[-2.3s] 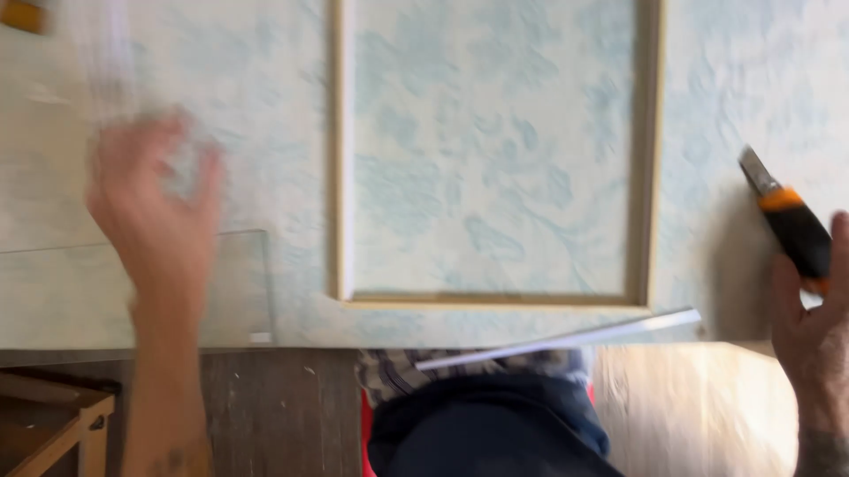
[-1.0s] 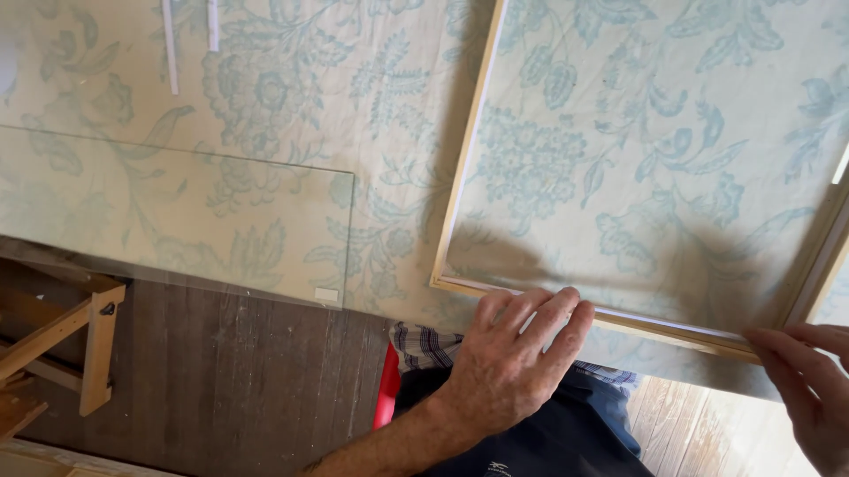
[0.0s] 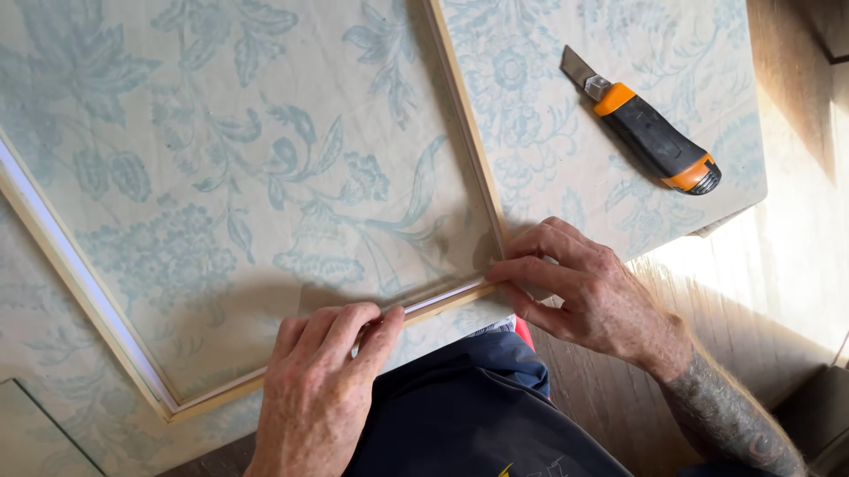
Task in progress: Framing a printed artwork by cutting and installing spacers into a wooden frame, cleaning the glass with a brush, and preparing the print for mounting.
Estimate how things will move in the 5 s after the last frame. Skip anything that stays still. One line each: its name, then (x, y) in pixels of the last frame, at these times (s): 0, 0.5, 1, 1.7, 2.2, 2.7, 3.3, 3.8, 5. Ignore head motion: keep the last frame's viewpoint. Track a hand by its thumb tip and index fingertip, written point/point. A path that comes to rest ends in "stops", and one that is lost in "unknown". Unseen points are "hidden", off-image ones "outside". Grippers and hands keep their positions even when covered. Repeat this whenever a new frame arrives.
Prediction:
orange and black utility knife: (643, 126) (643, 126) (643, 126) (643, 126) (709, 217) (595, 352) (580, 338) (588, 342) (589, 338)
white spacer strip: (342, 342) (355, 330) (355, 333) (403, 343) (453, 334) (478, 322) (497, 305) (487, 309) (462, 322)
left hand: (374, 323)/(396, 311) (369, 324)/(401, 313) (374, 329)/(395, 312) (403, 341)/(418, 332) (488, 321)/(497, 317) (586, 286)/(587, 274) (589, 278)/(582, 266) (590, 275)/(583, 263) (584, 282)/(580, 268)
right hand: (500, 289)/(488, 273) (507, 288)/(488, 269) (510, 289)/(497, 271) (594, 230)/(608, 187) (725, 280)/(725, 202) (587, 378)/(607, 319) (579, 372)/(588, 316) (586, 369)/(595, 313) (587, 359)/(595, 310)

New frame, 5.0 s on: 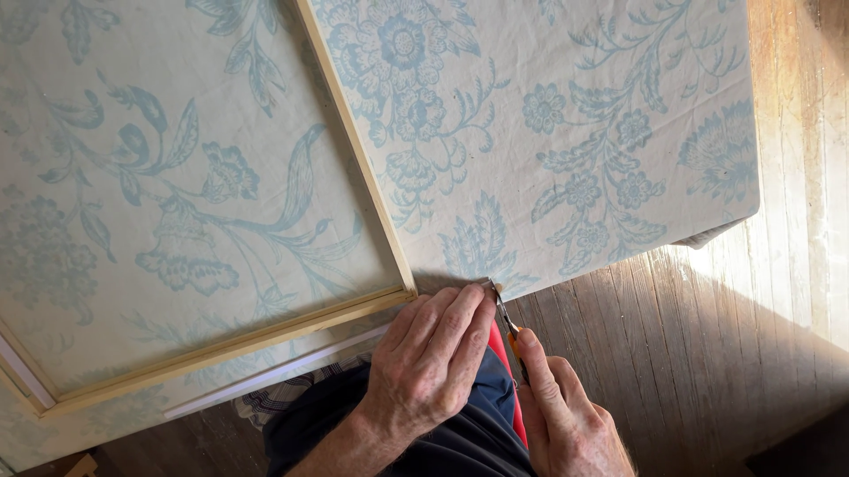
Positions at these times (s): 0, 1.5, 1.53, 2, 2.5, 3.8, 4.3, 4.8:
orange and black utility knife: (527, 364) (634, 158) stops
white spacer strip: (332, 350) (323, 392) (322, 396) (190, 443) (316, 297) (194, 357) stops
left hand: (483, 315)/(489, 295) (442, 342)/(449, 335) (439, 346)/(446, 340) (337, 435)/(340, 416) (162, 372)/(163, 388) (203, 352)/(249, 341) (220, 364)/(243, 344) (220, 371)/(225, 345)
right hand: (522, 388)/(530, 336) (623, 294)/(597, 315) (603, 314)/(594, 336) (392, 415)/(372, 384) (526, 225)/(523, 213) (374, 321)/(357, 296) (374, 326)/(361, 299) (390, 291)/(362, 287)

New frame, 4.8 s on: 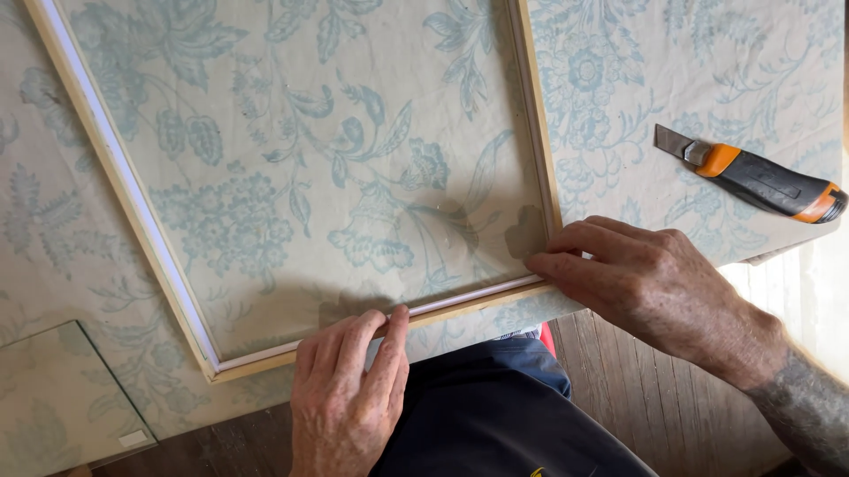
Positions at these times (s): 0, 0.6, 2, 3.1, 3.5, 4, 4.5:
white spacer strip: (382, 318) (381, 320) (463, 213) (401, 366) outside outside outside
left hand: (396, 336)/(404, 311) (393, 339)/(390, 326) (399, 337)/(394, 361) outside outside outside outside
right hand: (559, 268)/(537, 263) (546, 273)/(541, 266) (646, 192)/(639, 194) (568, 293)/(544, 282) outside outside outside

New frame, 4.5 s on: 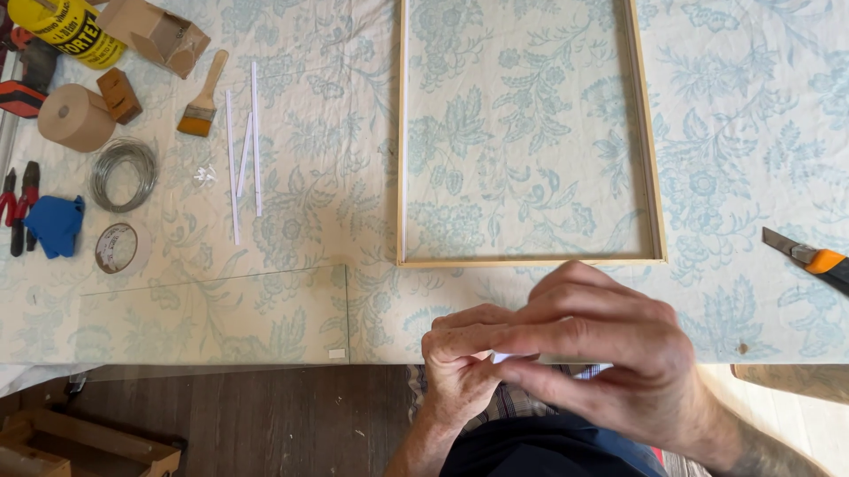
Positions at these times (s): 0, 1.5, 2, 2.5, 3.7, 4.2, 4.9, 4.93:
white spacer strip: (584, 363) (591, 331) (596, 330) (596, 326) (597, 324) stops
left hand: (513, 366)/(527, 336) (533, 350)/(540, 341) (531, 370)/(545, 345) (538, 354)/(547, 345) (533, 347)/(540, 335) (518, 342)/(543, 330) (534, 349)/(540, 325) (534, 346)/(542, 325)
right hand: (498, 374)/(493, 340) (525, 392)/(518, 363) (511, 377)/(525, 363) (538, 388)/(520, 364) (505, 372)/(508, 348) (516, 364)/(516, 338) (519, 361)/(530, 342) (519, 363)/(526, 341)

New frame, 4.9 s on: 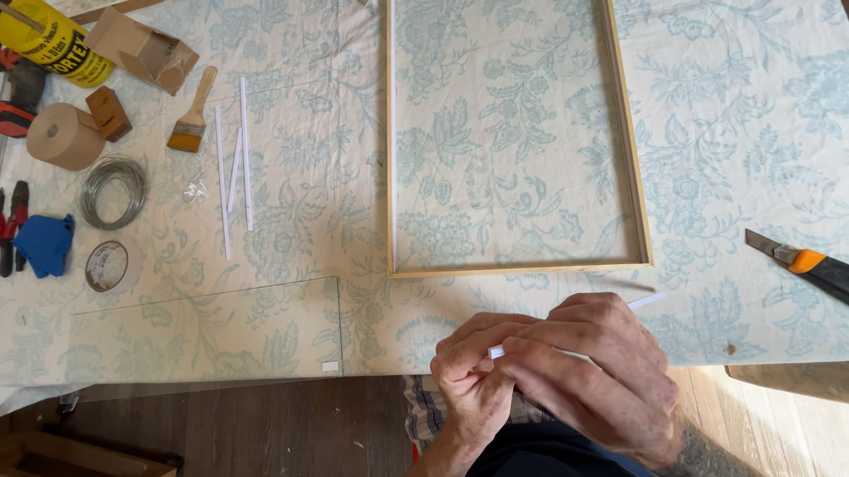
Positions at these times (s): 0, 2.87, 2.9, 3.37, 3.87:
white spacer strip: (580, 322) (518, 320) (518, 320) (527, 332) (516, 338)
left hand: (521, 351)/(529, 330) (428, 321)/(425, 318) (429, 320)/(427, 319) (439, 330)/(452, 327) (544, 401)/(531, 310)

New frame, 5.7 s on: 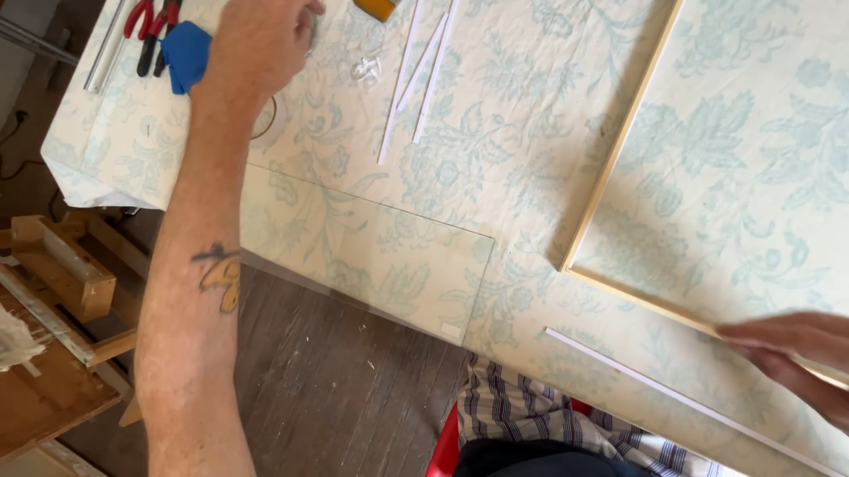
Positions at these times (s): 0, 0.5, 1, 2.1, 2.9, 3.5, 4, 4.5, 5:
orange and black utility knife: outside outside hidden (423, 364) (436, 365) (440, 365) (493, 368) (610, 366) (612, 364)
white spacer strip: (683, 401) (683, 401) (683, 401) (683, 401) (683, 401) (683, 401) (683, 401) (679, 387) (675, 384)
small piece of white tape: (448, 322) (448, 322) (448, 322) (448, 322) (448, 322) (447, 327) (492, 343) (581, 341) (573, 340)
right hand: (753, 358)/(728, 326) outside unknown

